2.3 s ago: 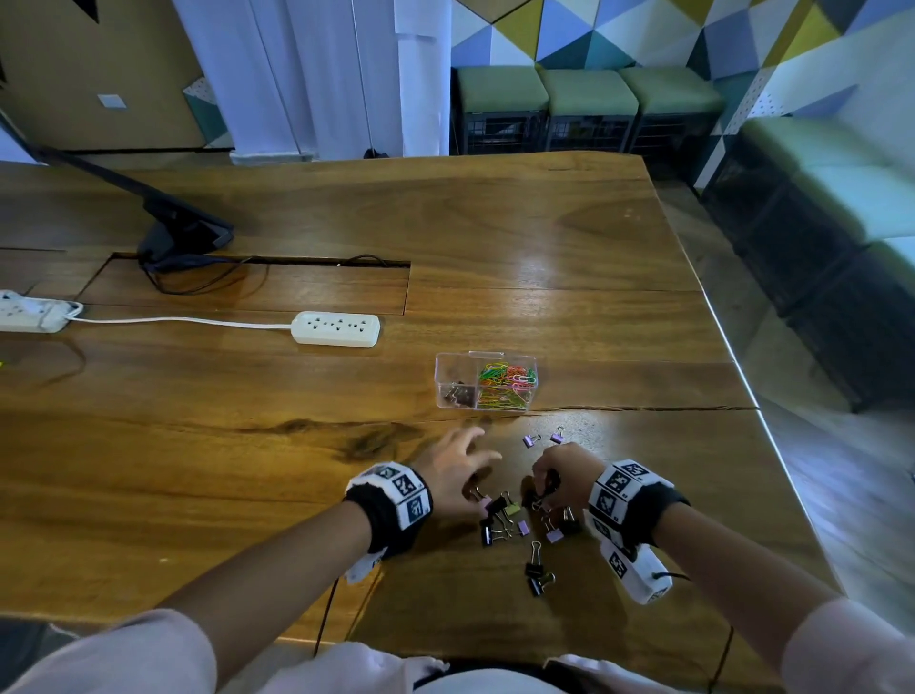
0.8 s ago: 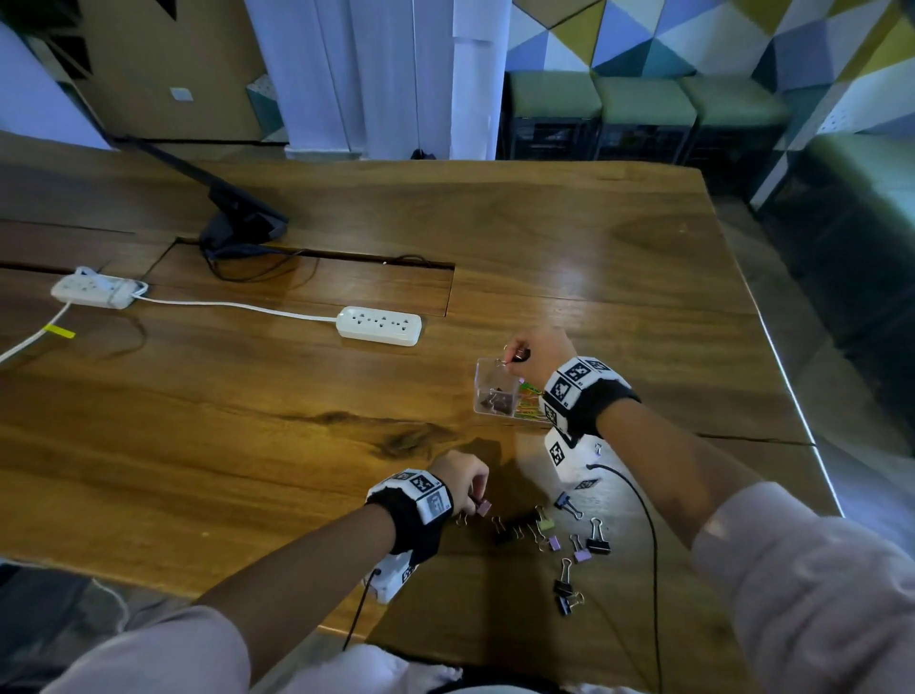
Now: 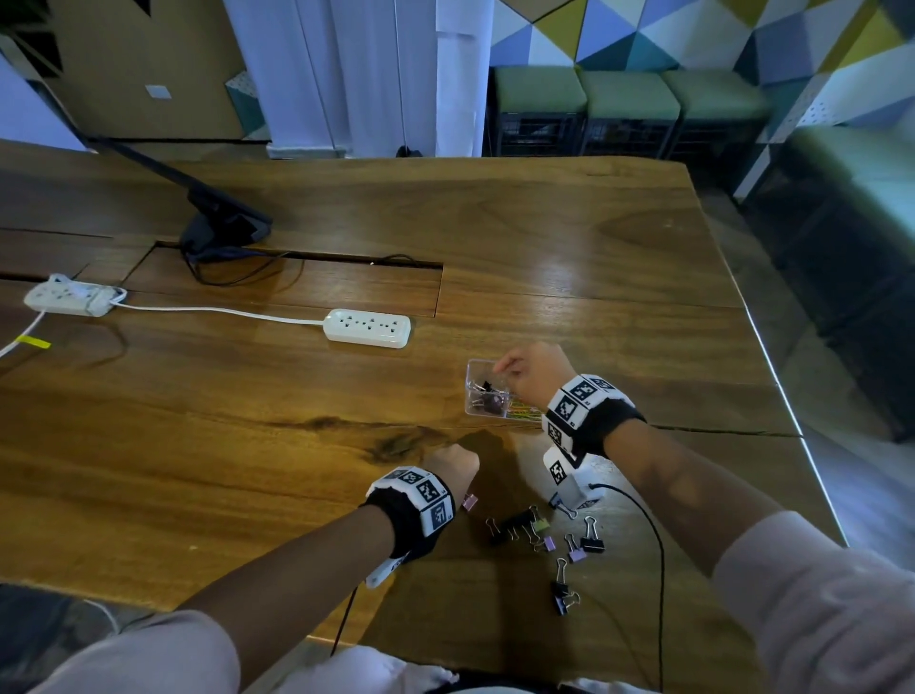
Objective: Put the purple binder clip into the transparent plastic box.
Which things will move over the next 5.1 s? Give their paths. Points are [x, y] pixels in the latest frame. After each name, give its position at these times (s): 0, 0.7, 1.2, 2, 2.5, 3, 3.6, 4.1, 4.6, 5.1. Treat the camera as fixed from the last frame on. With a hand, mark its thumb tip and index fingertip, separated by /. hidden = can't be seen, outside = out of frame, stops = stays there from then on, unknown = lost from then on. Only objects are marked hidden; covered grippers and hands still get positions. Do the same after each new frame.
pink binder clip: [469, 502] [474, 492] [485, 424] hidden hidden [500, 386] [500, 386] [500, 386] hidden hidden
bunch of black binder clips: [590, 544] [590, 544] [561, 518] [560, 513] [564, 513] [571, 508] [567, 440] [516, 370] [491, 388] [491, 388]
bunch of black and yellow binder clips: [529, 521] [529, 521] [529, 521] [529, 521] [529, 521] [529, 521] [519, 528] [512, 533] [500, 526] [496, 493]
left hand: [452, 491]/[456, 479] [466, 492]/[462, 479] [488, 418]/[482, 415] [481, 372]/[474, 366] [467, 371]/[487, 358] [524, 507]/[528, 462] [497, 530]/[541, 522] [495, 526]/[511, 515] [494, 527]/[499, 513] [493, 490]/[488, 482]
right hand: [506, 369]/[495, 373] [581, 577]/[555, 473] [545, 543]/[539, 511] [558, 525]/[548, 511] [569, 526]/[548, 501] [572, 523]/[560, 508] [559, 456]/[555, 441] [512, 381]/[506, 370] [502, 363]/[484, 364] [562, 383]/[546, 383]

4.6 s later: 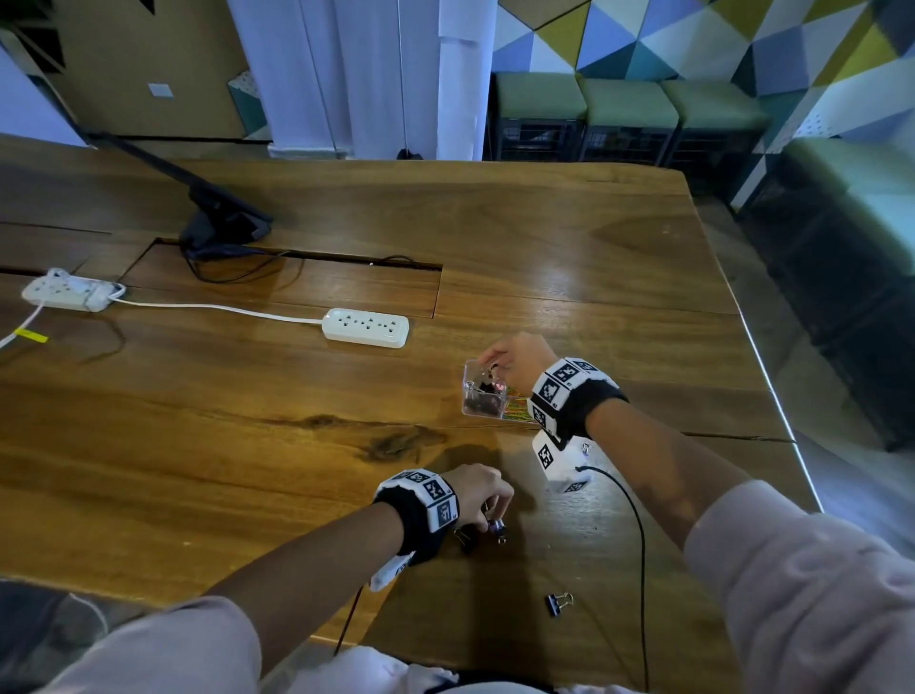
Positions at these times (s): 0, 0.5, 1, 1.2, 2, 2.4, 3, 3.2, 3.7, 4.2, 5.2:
small purple binder clip: [554, 455] [554, 455] [554, 455] [553, 459] hidden hidden [559, 451] [537, 419] [489, 372] [477, 395] [477, 395]
small purple binder clip: [583, 454] [583, 454] [583, 454] hidden hidden hidden [562, 449] [542, 415] [490, 373] hidden hidden
bunch of black and yellow binder clips: [495, 525] [491, 492] [489, 390] [485, 386] stops
small black binder clip: hidden [472, 519] [472, 519] [472, 519] [472, 519] [472, 519] [472, 514] [470, 516] [472, 509] [469, 510] [470, 493]
black binder clip: [466, 537] [466, 537] [466, 537] [466, 537] [466, 537] [466, 537] [479, 542] [477, 536] [468, 522] [469, 520] [484, 481]
left hand: [489, 526]/[494, 513] [488, 490]/[484, 482] [487, 400]/[488, 395] [480, 377]/[487, 376] [468, 376]/[506, 353] [493, 417]/[505, 400] [471, 538]/[477, 503] [474, 531]/[471, 505] [472, 526]/[482, 505] [473, 526]/[472, 505] [488, 483]/[481, 468]
right hand: [500, 363]/[481, 365] [558, 385]/[543, 384] [562, 477]/[564, 434] [556, 476]/[545, 447] [566, 484]/[555, 476] [565, 485]/[556, 475] [554, 460]/[549, 456] [532, 428]/[531, 421] [497, 364]/[486, 367] [510, 438]/[496, 436] [536, 549]/[538, 538]

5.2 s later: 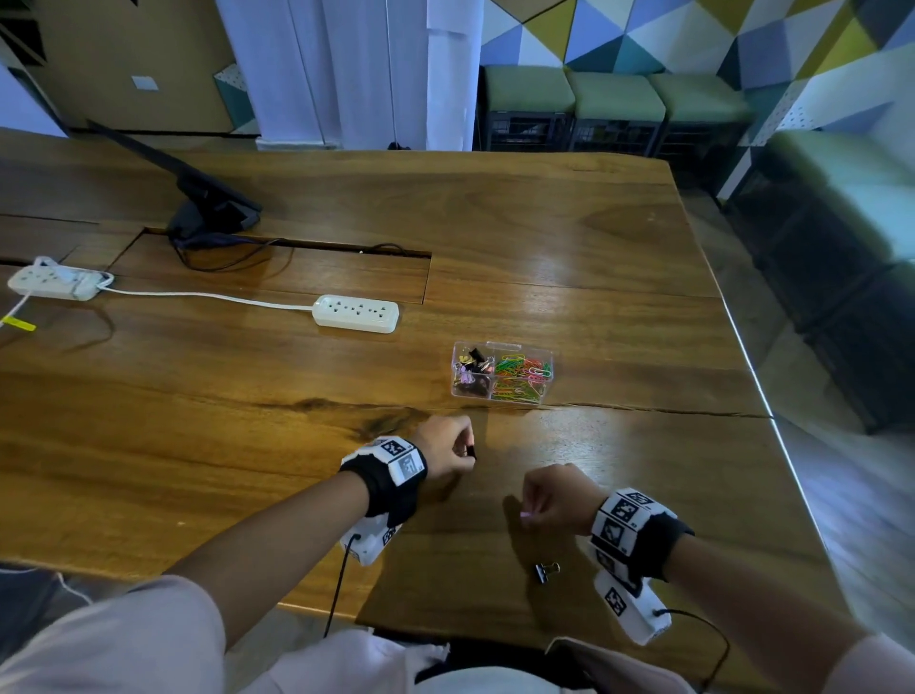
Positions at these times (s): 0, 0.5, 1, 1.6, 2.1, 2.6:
light purple binder clip: [525, 514] hidden hidden [512, 420] [469, 372] hidden
large black binder clip: [543, 571] [539, 572] [542, 554] [510, 415] [479, 359] hidden
small black binder clip: [459, 469] [459, 460] [459, 460] [465, 457] [461, 428] [477, 355]
black binder clip: [470, 451] [485, 368] [480, 361] [480, 359] hidden hidden
left hand: [477, 459]/[470, 446] [487, 374]/[485, 360] [468, 362]/[482, 353] [468, 466]/[464, 455] [465, 433]/[467, 428] [469, 356]/[478, 349]
right hand: [523, 521]/[525, 509] [549, 580]/[525, 559] [543, 549]/[529, 542] [509, 424]/[504, 415] [490, 347]/[477, 355] [542, 433]/[526, 428]

